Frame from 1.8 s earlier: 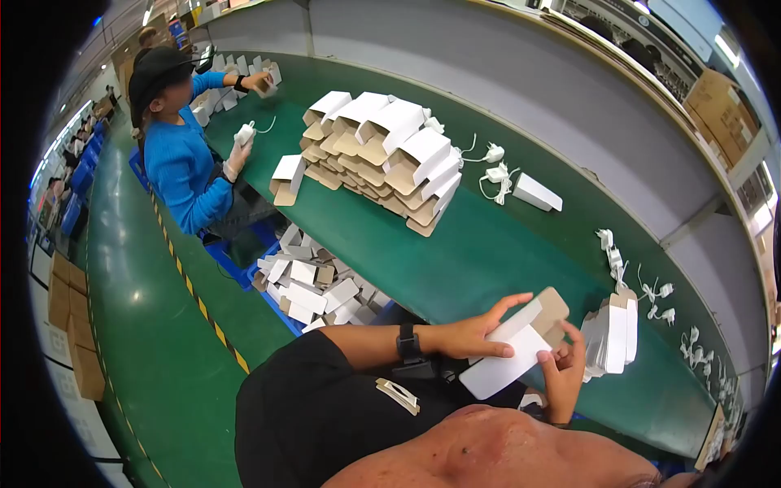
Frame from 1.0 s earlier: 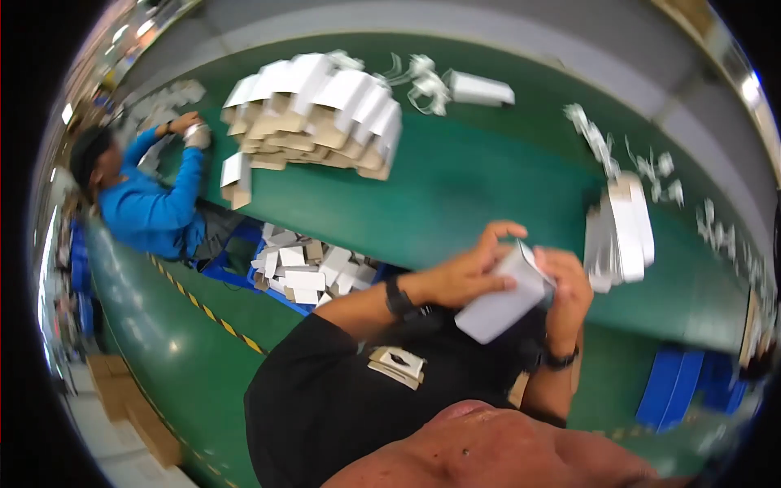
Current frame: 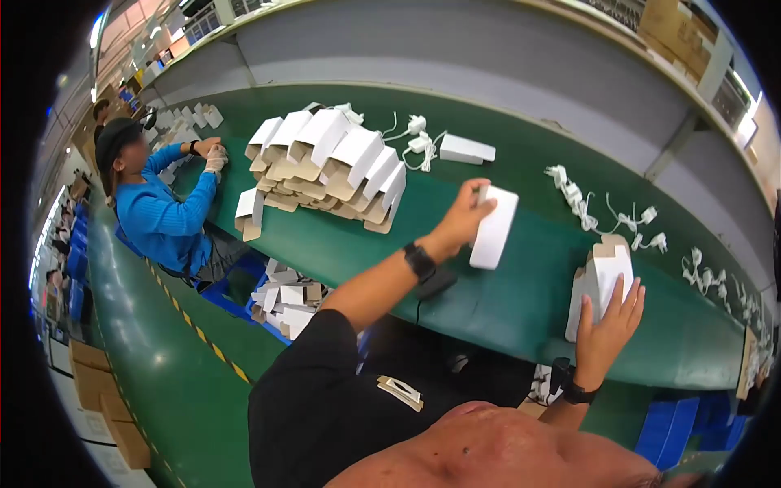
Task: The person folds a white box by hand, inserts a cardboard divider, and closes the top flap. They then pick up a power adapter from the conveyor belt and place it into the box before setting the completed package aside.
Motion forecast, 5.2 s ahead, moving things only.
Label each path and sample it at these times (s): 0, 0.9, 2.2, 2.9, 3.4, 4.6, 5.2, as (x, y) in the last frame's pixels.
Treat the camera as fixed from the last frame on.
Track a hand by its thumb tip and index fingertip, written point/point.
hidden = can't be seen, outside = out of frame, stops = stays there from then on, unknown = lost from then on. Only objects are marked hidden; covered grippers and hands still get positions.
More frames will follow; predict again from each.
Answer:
white cardboard box: (493, 227) (443, 145) stops
white cardboard box: (610, 271) (536, 248) (506, 368) (523, 353) (507, 219) (485, 156) (485, 156)
white cardboard box: hidden hidden (622, 302) (622, 302) (629, 288) (514, 352) (511, 375)
left hand: (497, 204)/(492, 187) (540, 299)/(541, 251) (501, 349)/(509, 303) (492, 346)/(511, 301) (500, 196)/(489, 176) (503, 369)/(536, 322) (508, 357)/(531, 309)
right hand: (602, 296)/(620, 277) (544, 318)/(548, 299) (539, 335)/(538, 320) (524, 337)/(523, 322) (611, 309)/(629, 293) (548, 339)/(556, 329) (538, 347)/(547, 312)

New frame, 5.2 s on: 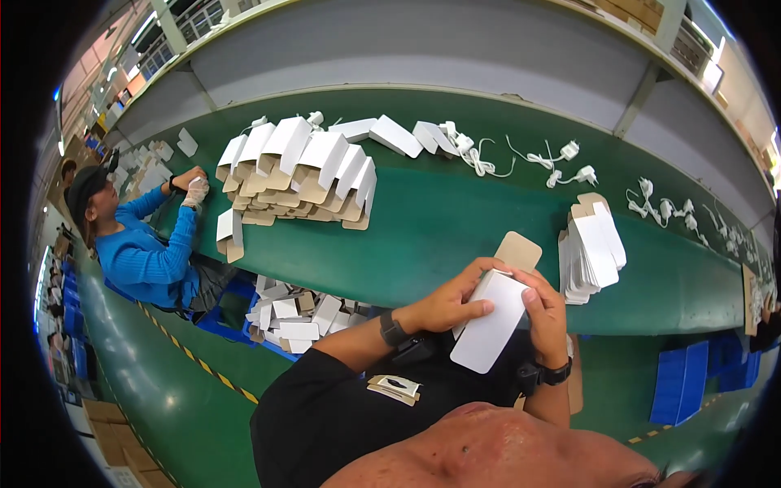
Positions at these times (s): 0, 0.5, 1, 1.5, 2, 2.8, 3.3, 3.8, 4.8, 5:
white cardboard box: (492, 315) (517, 320) (543, 324) (536, 312) (472, 171) (479, 150) stops
white cardboard box: hidden hidden hidden (610, 247) (607, 236) (607, 242) (590, 218) (512, 322) (523, 339) (519, 340)
left hand: (493, 310)/(505, 263) (498, 315)/(497, 260) (498, 327)/(508, 272) (499, 308)/(510, 269) (463, 153)/(452, 140) (523, 250)/(526, 242) (550, 257)/(557, 233) (492, 350)/(524, 290) (511, 320)/(524, 289) (511, 315)/(520, 279)
right hand: (519, 296)/(521, 264) (532, 299)/(525, 288) (529, 303)/(526, 293) (525, 303)/(520, 285) (592, 261)/(609, 244) (595, 270)/(598, 262) (610, 275)/(610, 264) (547, 298)/(553, 287) (552, 313)/(548, 288) (545, 315)/(544, 290)

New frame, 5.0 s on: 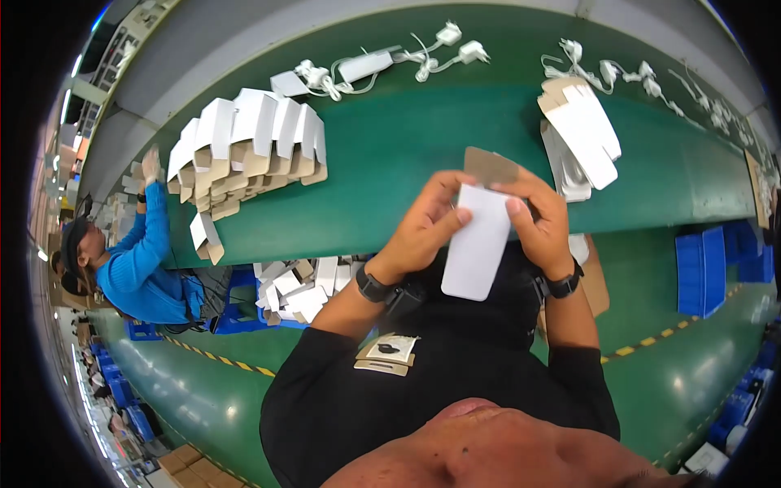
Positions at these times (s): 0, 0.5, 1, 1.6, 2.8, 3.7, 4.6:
white cardboard box: (477, 238) (477, 225) (466, 220) (458, 232) (344, 62) stops
white cardboard box: hidden hidden hidden hidden (578, 118) (508, 243) (528, 256)
left hand: (470, 214)/(470, 174) (470, 224)/(454, 163) (465, 223)/(458, 168) (474, 208)/(482, 172) (494, 146)/(489, 113) (495, 279)/(513, 209) (514, 234)/(499, 179)
right hand: (508, 205)/(500, 178) (498, 198)/(495, 185) (495, 193)/(489, 183) (498, 204)/(491, 186) (577, 166)/(579, 151) (530, 235)/(533, 202) (541, 217)/(532, 198)

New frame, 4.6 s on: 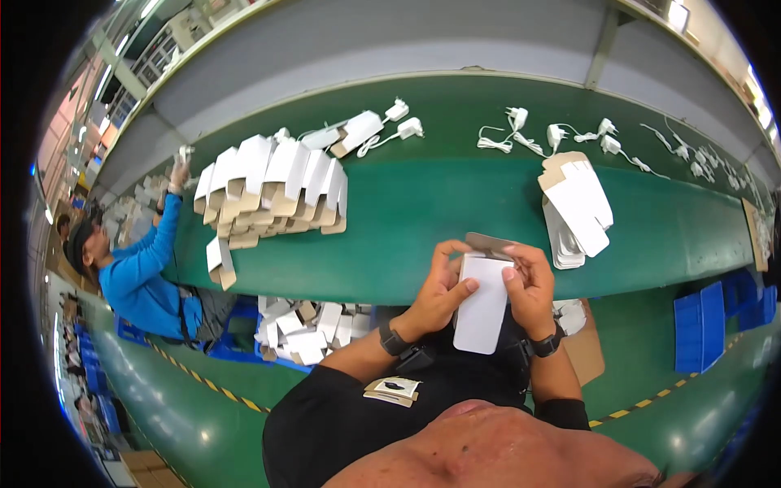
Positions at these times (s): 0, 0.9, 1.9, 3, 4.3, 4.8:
white cardboard box: (482, 300) (476, 284) (412, 134) (387, 135) stops
white cardboard box: (576, 210) (576, 210) (582, 195) (476, 283) (492, 277) (431, 112)
left hand: (479, 285)/(471, 238) (475, 282)/(476, 238) (468, 144)/(451, 118) (488, 279)/(478, 217) (478, 273)/(485, 237) (441, 122)/(427, 98)
right hand: (503, 270)/(496, 254) (497, 267)/(488, 249) (590, 227)/(592, 209) (517, 256)/(519, 234) (504, 268)/(498, 249) (580, 236)/(589, 207)

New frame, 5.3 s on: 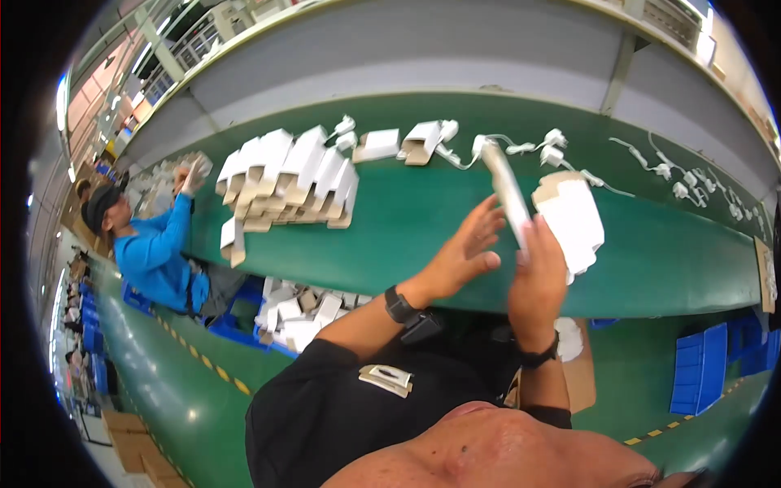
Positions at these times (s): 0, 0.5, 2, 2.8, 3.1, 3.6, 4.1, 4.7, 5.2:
white cardboard box: (509, 195) (471, 318) (437, 309) (461, 294) (461, 171) (470, 137) (465, 142) stops
white cardboard box: hidden hidden (581, 233) (581, 233) (581, 233) (592, 217) (517, 218) (497, 323) (503, 336)
left hand: (495, 247)/(492, 197) (467, 345)/(488, 276) (459, 310)/(466, 262) (468, 291)/(477, 259) (469, 178)/(456, 139) (491, 159)/(483, 136) (516, 258)/(524, 213) (499, 328)/(515, 273) (498, 313)/(505, 276)
right hand: (526, 254)/(531, 225) (505, 304)/(511, 284) (483, 287)/(479, 275) (493, 284)/(485, 267) (568, 255)/(584, 228) (591, 261)/(598, 249) (523, 294)/(532, 271) (531, 331)/(537, 300) (536, 306)/(532, 285)

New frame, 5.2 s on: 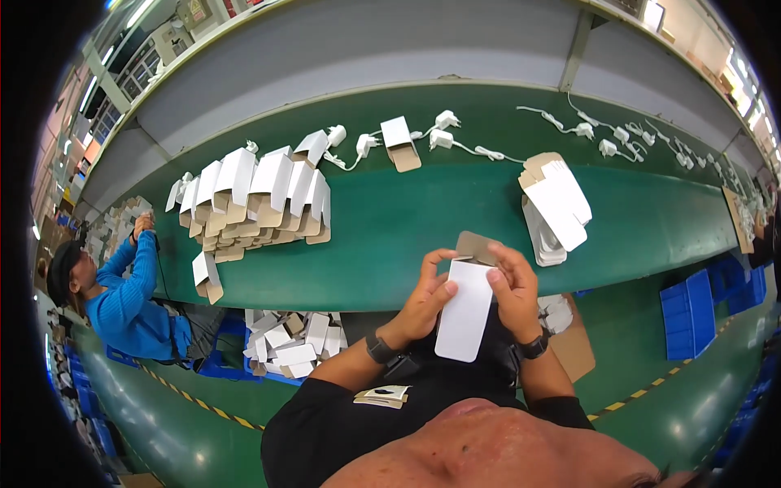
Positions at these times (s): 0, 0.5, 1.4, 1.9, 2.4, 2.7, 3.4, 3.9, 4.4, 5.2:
white cardboard box: (465, 305) (484, 291) (487, 268) (418, 122) (442, 121) stops
white cardboard box: (556, 205) (556, 205) (556, 205) (558, 188) (481, 185) (480, 280) (491, 307) (487, 314) (495, 316) (464, 131)
left hand: (457, 286)/(457, 253) (475, 290)/(464, 233) (476, 256)/(482, 230) (429, 130)/(415, 105) (499, 226)/(487, 180) (478, 303)/(491, 252) (483, 290)/(478, 242) (488, 309)/(489, 254) (490, 311)/(497, 266) (461, 143)/(464, 115)
right hand: (489, 274)/(482, 257) (503, 262)/(496, 252) (513, 255)/(510, 232) (559, 220)/(565, 203) (502, 248)/(504, 227) (511, 260)/(515, 244) (515, 272)/(512, 249) (514, 281)/(510, 270) (522, 285)/(515, 269) (571, 226)/(580, 207)

